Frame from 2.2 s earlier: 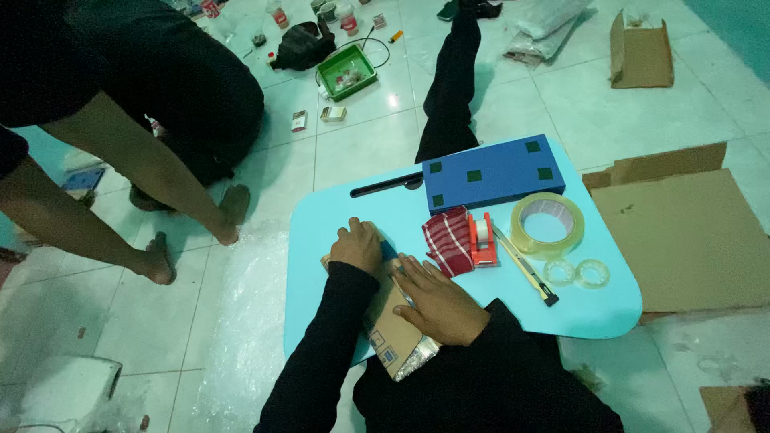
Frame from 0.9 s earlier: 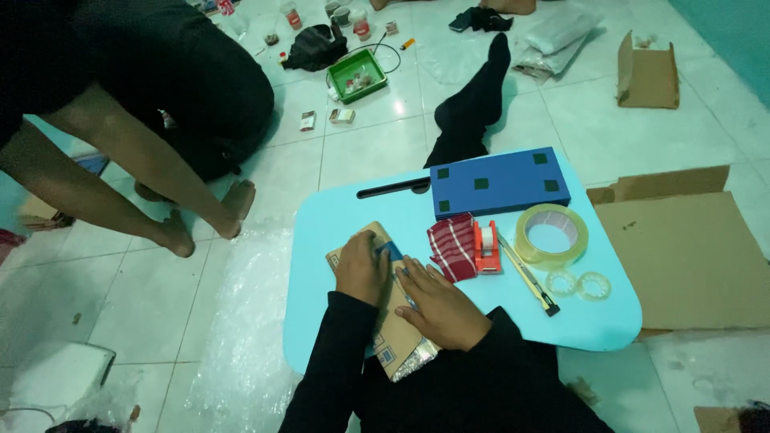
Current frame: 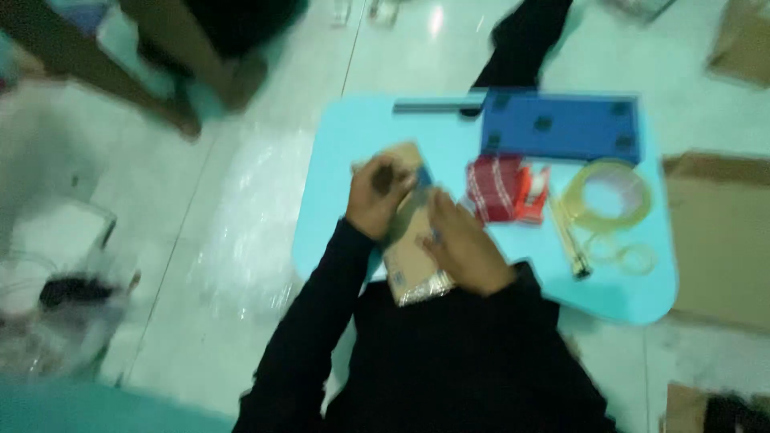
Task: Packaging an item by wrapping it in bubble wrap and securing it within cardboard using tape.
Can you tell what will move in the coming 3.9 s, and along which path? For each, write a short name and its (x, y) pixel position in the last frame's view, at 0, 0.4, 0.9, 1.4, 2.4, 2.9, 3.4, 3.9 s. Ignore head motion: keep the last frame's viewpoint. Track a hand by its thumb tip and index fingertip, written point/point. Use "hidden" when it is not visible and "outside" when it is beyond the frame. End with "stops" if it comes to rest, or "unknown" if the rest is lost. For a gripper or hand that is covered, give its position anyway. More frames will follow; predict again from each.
scrap of clear tape: hidden (402, 226) (403, 229) (438, 221) (465, 330) (460, 307) (477, 284) (535, 217)
left hand: (411, 183)/(403, 174) (394, 210)/(381, 208) (393, 250)/(380, 245) (412, 253)/(432, 197) (444, 339)/(444, 331) (451, 319)/(457, 312) (456, 306)/(463, 286) (495, 229)/(491, 217)
right hand: (420, 241)/(433, 197) (417, 242)/(428, 202) (424, 236)/(423, 204) (447, 252)/(445, 214) unknown

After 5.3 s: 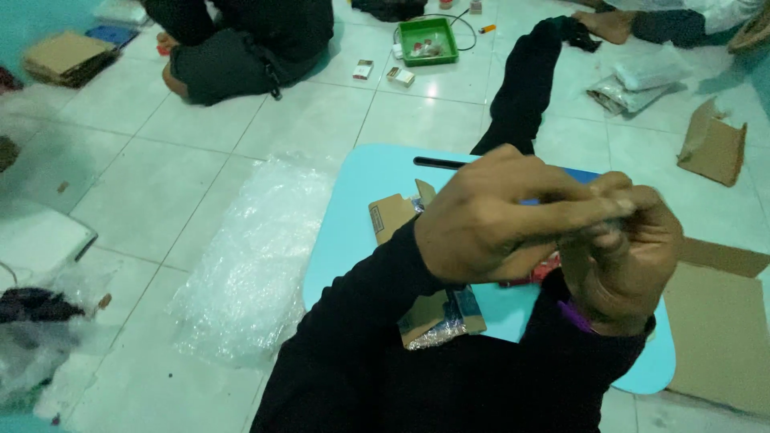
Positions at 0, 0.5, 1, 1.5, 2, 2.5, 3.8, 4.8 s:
cardboard sleeve around bubble-wrapped item: (426, 274) (426, 274) (426, 274) (426, 274) (426, 274) (426, 269) (426, 261) (414, 263)
scrap of clear tape: (616, 219) (610, 255) (603, 244) (629, 271) (703, 407) (708, 408) hidden hidden
left hand: (573, 229)/(620, 207) (577, 263)/(597, 240) (577, 238)/(584, 218) (558, 253)/(561, 220) (428, 263)/(434, 236) (424, 295)/(416, 265) (450, 337)/(440, 265) (398, 319)/(414, 289)
right hand: (612, 232)/(600, 209) (599, 262)/(605, 249) (632, 273)/(630, 257) (639, 280)/(656, 268) (732, 411)/(725, 396) (718, 412)/(724, 413) (675, 414)/(688, 408) (724, 417)/(718, 412)

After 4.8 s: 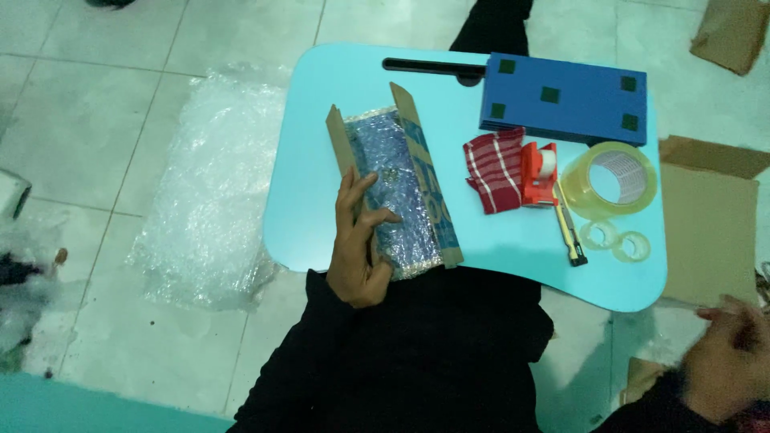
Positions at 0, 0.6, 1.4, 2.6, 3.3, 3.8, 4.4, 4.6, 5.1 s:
cardboard sleeve around bubble-wrapped item: (392, 186) (394, 185) (400, 181) (404, 223) (395, 203) (390, 203) (384, 199) (395, 193) (394, 191)
left hand: (379, 253)/(394, 218) (394, 251)/(385, 198) (425, 247)/(411, 177) (409, 227)/(384, 183) (410, 258)/(352, 195) (402, 273)/(347, 208) (402, 272)/(358, 206) (391, 260)/(361, 208) (369, 215)/(360, 193)
right hand: (715, 311)/(708, 306) (427, 230)/(423, 201) (417, 224)/(430, 188) (406, 276)/(433, 204) (415, 253)/(407, 197) (423, 236)/(401, 187) (399, 241)/(413, 196) (411, 224)/(424, 182) (411, 213)/(424, 173)

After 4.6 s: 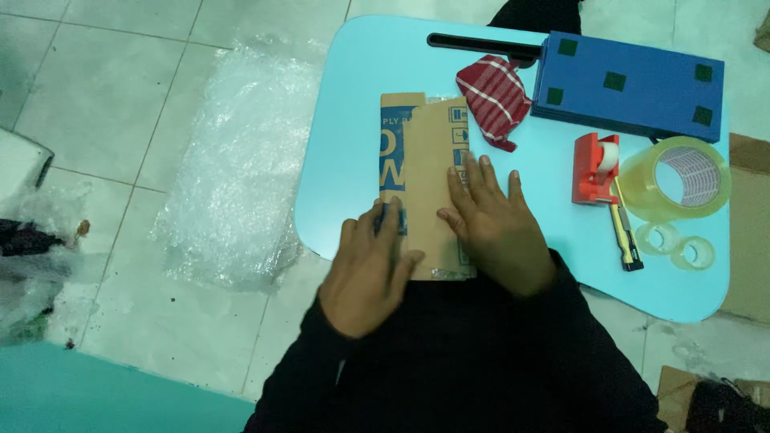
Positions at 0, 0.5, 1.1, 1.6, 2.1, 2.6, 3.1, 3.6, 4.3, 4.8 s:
cardboard sleeve around bubble-wrapped item: (425, 186) (424, 185) (425, 176) (430, 177) (424, 199) (438, 210) (438, 203) (444, 206) stops
left hand: (418, 258)/(388, 201) (397, 209)/(388, 185) (419, 210)/(402, 173) (398, 229)/(409, 188) (432, 260)/(419, 176) (429, 259)/(419, 187) (424, 254)/(436, 186) (431, 254)/(439, 196) (443, 258)/(438, 197) (458, 257)/(428, 199)
right hand: (439, 219)/(454, 176) (440, 208)/(455, 166) (438, 202)/(453, 155) (444, 202)/(461, 156) (442, 228)/(442, 177) (451, 269)/(457, 187) (446, 264)/(458, 190) (448, 261)/(464, 197) (452, 261)/(460, 207) (479, 230)/(478, 204)

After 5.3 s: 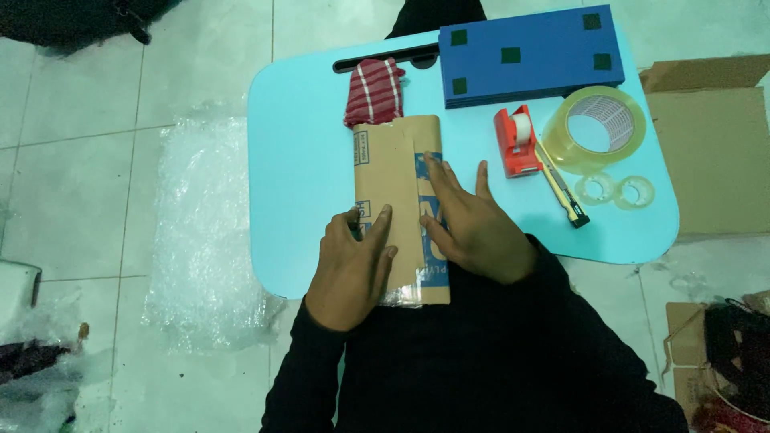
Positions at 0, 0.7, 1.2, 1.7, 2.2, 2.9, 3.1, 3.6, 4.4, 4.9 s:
cardboard sleeve around bubble-wrapped item: (401, 210) (408, 187) (406, 195) (403, 194) (397, 184) (399, 187) (401, 187) (398, 182) (368, 152) (365, 153)
red striped cloth: (374, 91) (374, 91) (374, 91) (348, 72) (584, 113) (603, 114) (603, 114) (622, 67) (598, 127) (590, 123)
large clear packing tape roll: (594, 130) (594, 130) (594, 130) (594, 130) (594, 130) (594, 130) (594, 130) (631, 100) (631, 130) (628, 125)
left hand: (392, 251)/(386, 208) (410, 229)/(398, 185) (431, 241)/(423, 188) (430, 235)/(416, 184) (428, 230)/(413, 177) (428, 233)/(413, 173) (429, 235)/(412, 172) (458, 211)/(410, 164) (429, 170)/(384, 115) (414, 147)/(381, 98)
right hand: (423, 227)/(438, 158) (412, 204)/(431, 137) (409, 165)/(404, 122) (371, 57)/(366, 41) (602, 121)/(603, 107) (591, 175)/(640, 68) (593, 175)/(650, 59) (617, 131)/(694, 1) (622, 112)/(648, 75) (619, 109)/(649, 74)

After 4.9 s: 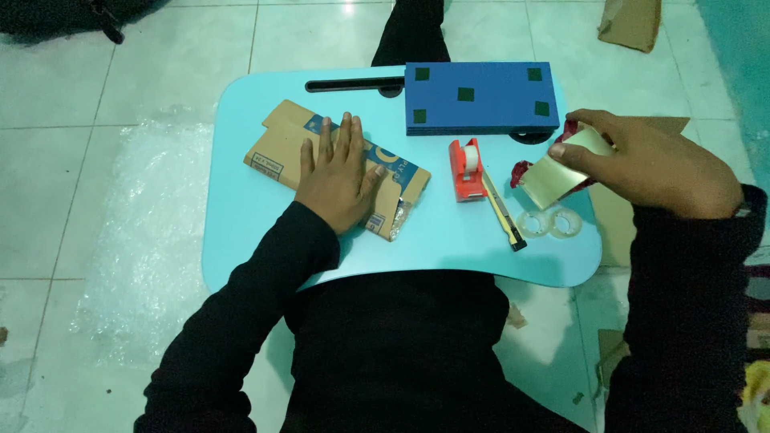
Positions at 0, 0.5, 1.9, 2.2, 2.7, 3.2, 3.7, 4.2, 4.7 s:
red striped cloth: (534, 164) (543, 151) (508, 187) stops
large clear packing tape roll: (563, 168) (567, 169) (497, 206) (405, 186) (380, 150) (379, 172) (340, 228) (562, 313) (550, 377)
left hand: (383, 169)/(356, 123) (425, 211)/(415, 141) (447, 232)/(444, 157) (333, 185)/(373, 136) (339, 174)/(344, 112) (316, 168)/(323, 119) (276, 203)/(327, 146) (292, 320)/(308, 279) (289, 322)/(288, 337)
right hand: (555, 153)/(579, 128) (563, 151)/(571, 131) (558, 217)/(496, 164) (459, 208)/(426, 147) (407, 183)/(432, 102) (403, 193)/(431, 133) (356, 237)/(379, 154) (589, 277)/(594, 222) (532, 355)/(521, 353)

